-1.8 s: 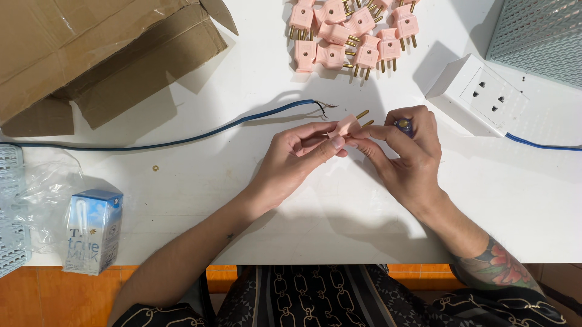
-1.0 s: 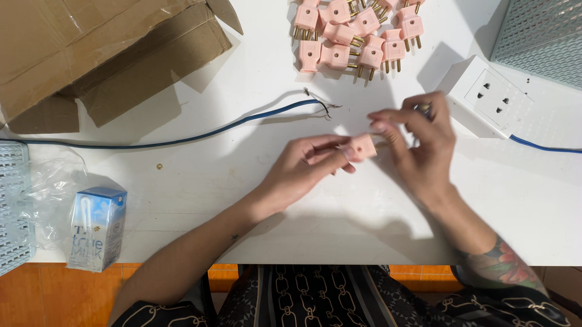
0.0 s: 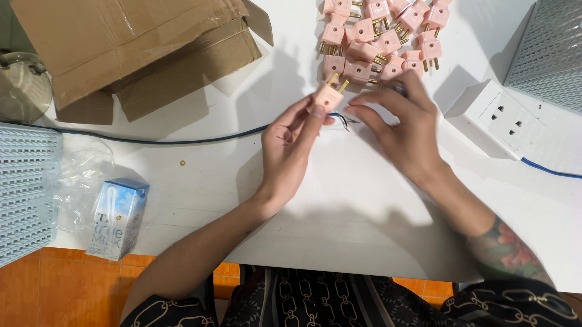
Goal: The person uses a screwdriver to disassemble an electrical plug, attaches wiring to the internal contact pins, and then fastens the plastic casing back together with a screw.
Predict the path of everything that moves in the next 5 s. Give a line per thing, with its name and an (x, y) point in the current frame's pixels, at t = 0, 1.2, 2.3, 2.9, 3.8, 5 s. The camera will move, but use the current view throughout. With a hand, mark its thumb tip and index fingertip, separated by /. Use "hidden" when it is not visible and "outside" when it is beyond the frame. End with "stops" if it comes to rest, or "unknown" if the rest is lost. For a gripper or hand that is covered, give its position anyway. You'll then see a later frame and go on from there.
pink two-pin plug: (327, 98) (359, 129) (337, 106) (344, 104) (347, 111) (370, 154)
clear-handled screwdriver: (398, 88) (453, 155) (317, 174) (389, 162) (397, 150) hidden
left hand: (320, 112)/(321, 94) (347, 134)/(360, 127) (325, 114)/(335, 106) (335, 115)/(337, 101) (340, 122)/(339, 111) (359, 169)/(359, 164)
right hand: (349, 104)/(355, 99) (436, 155)/(456, 116) (326, 202)/(309, 199) (370, 174)/(376, 160) (385, 161)/(382, 156) (386, 155)/(374, 159)

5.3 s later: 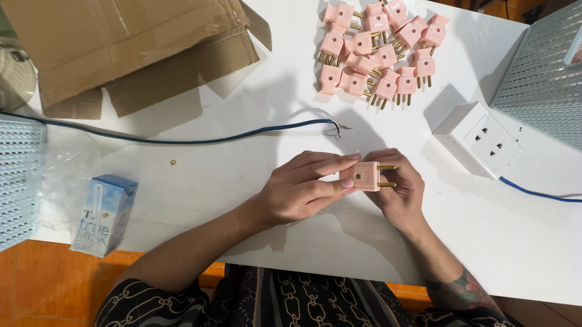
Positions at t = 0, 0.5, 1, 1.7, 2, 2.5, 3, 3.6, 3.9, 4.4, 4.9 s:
pink two-pin plug: (363, 176) (361, 172) (361, 166) (361, 164) (360, 162) (357, 155) (350, 144) (158, 92) hidden hidden hidden
clear-handled screwdriver: hidden hidden hidden (376, 172) (371, 173) (389, 161) (384, 159) stops
left hand: (350, 185)/(351, 182) (347, 180)/(349, 181) (345, 177)/(347, 175) (346, 177)/(348, 173) (344, 174)/(347, 172) (339, 164)/(345, 162) (332, 150)/(342, 148) (282, 70)/(229, 19) (262, 59)/(213, 11) (265, 69)/(229, 30) (269, 85)/(248, 46)
right hand: (369, 173)/(368, 169) (380, 172)/(366, 166) (382, 170)/(364, 174) (362, 176)/(372, 165) (378, 170)/(365, 178) (375, 160)/(376, 150) (357, 150)/(358, 129) (165, 105)/(162, 81) (160, 59)/(164, 43) (218, 68)/(218, 41) (176, 120)/(181, 72)

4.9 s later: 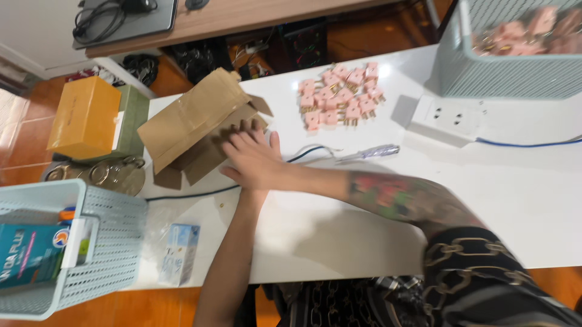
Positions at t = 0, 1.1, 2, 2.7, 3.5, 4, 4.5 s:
clear-handled screwdriver: (369, 153) (366, 150) (405, 141) (397, 158) (369, 160) (357, 157) (358, 169)
pink two-pin plug: (313, 121) (307, 122) (353, 154) (351, 172) (353, 172) (352, 177) (351, 182)
left hand: (275, 135)/(256, 116) (315, 135)/(302, 114) (342, 158)/(350, 150) (359, 173)/(351, 160) (360, 177)/(358, 160) (362, 179)/(357, 165) (361, 186)/(364, 164)
right hand: (221, 172)/(220, 142) (381, 152)/(376, 140) (405, 144)/(412, 136) (396, 164)/(399, 149) (373, 164)/(364, 149) (364, 157)/(351, 148) (368, 172)/(358, 155)

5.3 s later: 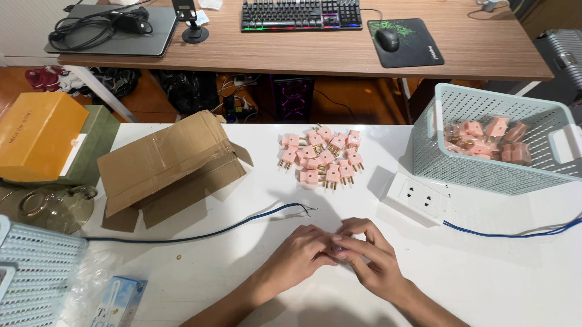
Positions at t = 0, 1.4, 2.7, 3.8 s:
clear-handled screwdriver: (338, 249) (336, 239) (366, 233) (346, 241)
pink two-pin plug: (329, 252) (324, 243) (318, 222) (300, 208)
left hand: (332, 256)/(332, 252) (335, 252)/(339, 218) (329, 232)/(325, 206) (310, 214)/(309, 195)
right hand: (342, 255)/(336, 235) (348, 247)/(340, 231) (337, 243)/(332, 246) (319, 256)/(311, 254)

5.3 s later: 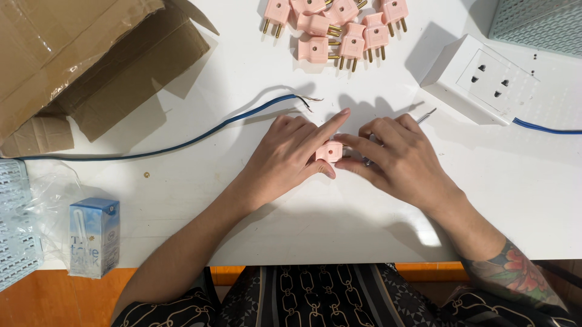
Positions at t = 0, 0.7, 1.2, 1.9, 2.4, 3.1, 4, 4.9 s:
clear-handled screwdriver: (398, 138) (419, 133) (418, 135) (414, 134) (416, 130) (440, 144) (392, 160) (366, 162)
pink plug cover: hidden (339, 121) (360, 109) (366, 111) stops
left hand: (338, 173)/(345, 112) (352, 182)/(351, 138) (351, 178)/(347, 139) (327, 147)/(336, 137) (311, 132)/(316, 120) (321, 141)/(319, 121) (345, 156)/(333, 142) (344, 154)/(337, 142)
right hand: (338, 162)/(342, 141) (372, 127)/(377, 118) (372, 129)/(367, 114) (365, 122)/(373, 119) (387, 133)/(386, 107) (421, 158)/(443, 105) (390, 177)/(394, 121) (378, 177)/(380, 163)

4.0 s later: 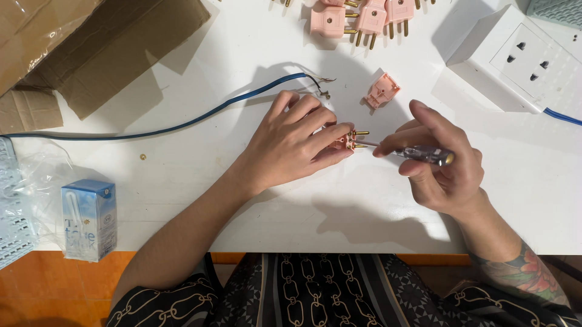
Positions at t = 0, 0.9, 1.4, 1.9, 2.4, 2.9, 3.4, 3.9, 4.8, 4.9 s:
clear-handled screwdriver: (411, 153) (383, 154) (383, 154) (407, 152) (392, 152) (389, 154) (388, 153) (391, 153) (422, 142) (420, 137)
small pink pin retainer: hidden hidden hidden hidden hidden hidden hidden hidden (355, 108) (360, 97)
left hand: (356, 145)/(345, 130) (356, 143)/(349, 130) (359, 146)/(350, 130) (360, 147)/(351, 134) (361, 149)/(353, 133) (361, 147)/(351, 134) (360, 149)/(353, 133) (361, 148)/(353, 132) (359, 120)/(356, 100) (356, 106)/(355, 88)
right hand: (408, 171)/(417, 109) (395, 171)/(399, 156) (394, 170)/(401, 152) (430, 165)/(433, 155) (411, 160)/(405, 148) (412, 163)/(404, 153) (412, 163)/(402, 155) (406, 172)/(401, 156) (441, 154)/(463, 137) (438, 147)/(458, 131)

